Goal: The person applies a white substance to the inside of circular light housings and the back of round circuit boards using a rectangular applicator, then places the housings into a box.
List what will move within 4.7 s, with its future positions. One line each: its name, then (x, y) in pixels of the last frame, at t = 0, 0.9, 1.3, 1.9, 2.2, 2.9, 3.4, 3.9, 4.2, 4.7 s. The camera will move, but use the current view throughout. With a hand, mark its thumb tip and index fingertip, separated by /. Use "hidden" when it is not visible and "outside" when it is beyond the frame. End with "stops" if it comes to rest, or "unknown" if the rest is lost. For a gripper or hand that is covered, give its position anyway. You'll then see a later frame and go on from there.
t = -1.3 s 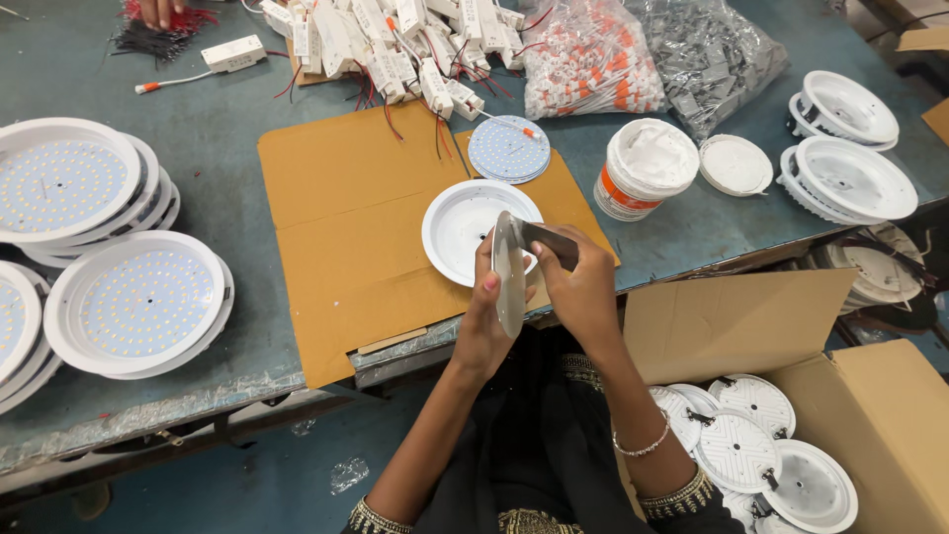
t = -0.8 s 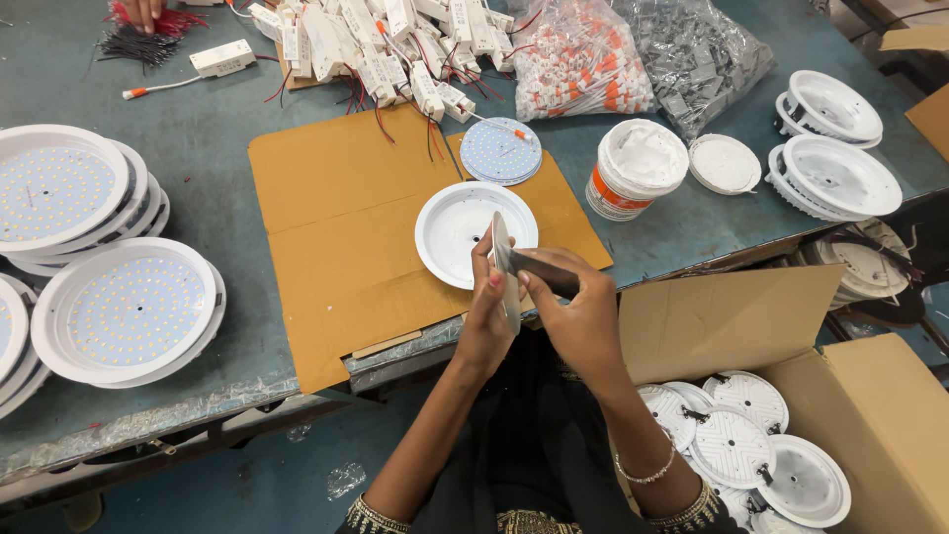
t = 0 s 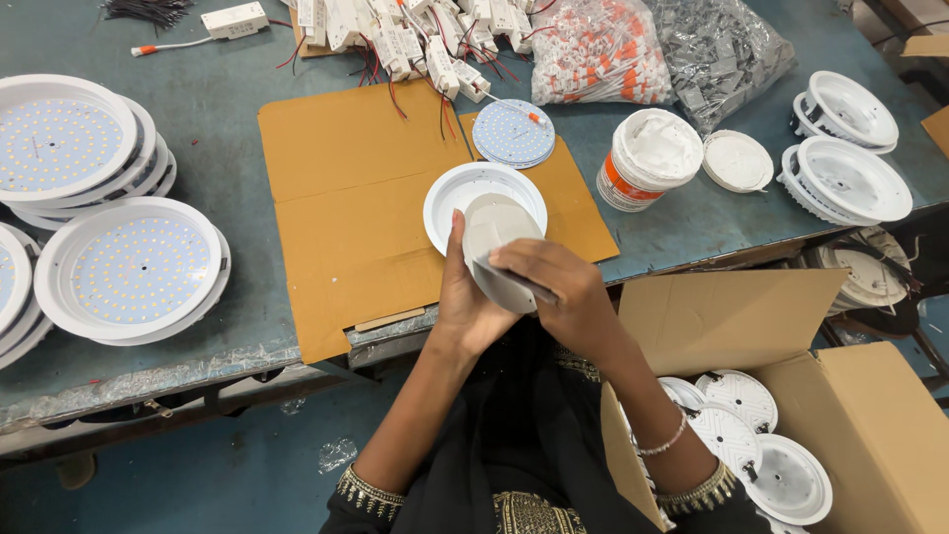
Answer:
round LED circuit board: (501, 252) (495, 244) (499, 244) (490, 240) (494, 239) (508, 249) (504, 244) (496, 237) (483, 236) (446, 214)
rectangular metal applicator: (516, 279) (524, 259) (565, 250) (556, 276) (550, 268) (541, 208) (553, 251) (498, 253) (520, 277) (590, 197)
left hand: (448, 216)/(523, 215) (449, 231)/(505, 208) (451, 240)/(502, 209) (453, 246)/(486, 203) (473, 263)/(476, 197) (487, 280)/(496, 217) (476, 257)/(500, 209) (455, 244)/(512, 216) (421, 229)/(488, 196) (389, 210)/(455, 171)
right hand: (519, 277)/(501, 255) (543, 269)/(524, 246) (556, 254)/(547, 233) (546, 282)/(542, 260) (535, 274)/(537, 258) (528, 214)/(531, 208) (545, 256)/(549, 238) (504, 260)/(501, 226) (523, 278)/(521, 266) (590, 203)/(586, 200)

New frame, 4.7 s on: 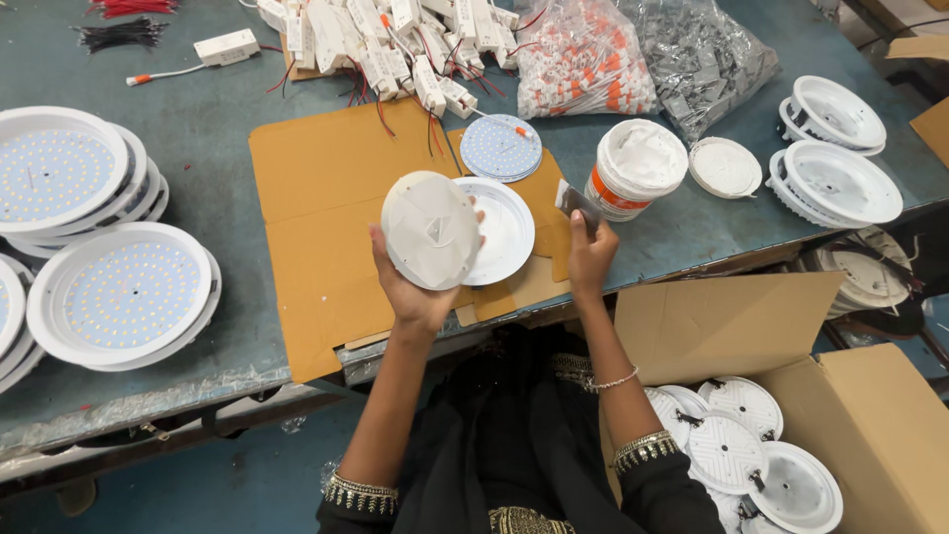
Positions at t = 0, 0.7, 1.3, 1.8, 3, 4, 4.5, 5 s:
round LED circuit board: (430, 230) (480, 227) (480, 229) (479, 231) hidden hidden hidden hidden
left hand: (372, 229)/(439, 187) (523, 263)/(507, 206) (494, 255)/(486, 221) (438, 236)/(430, 231) outside unknown

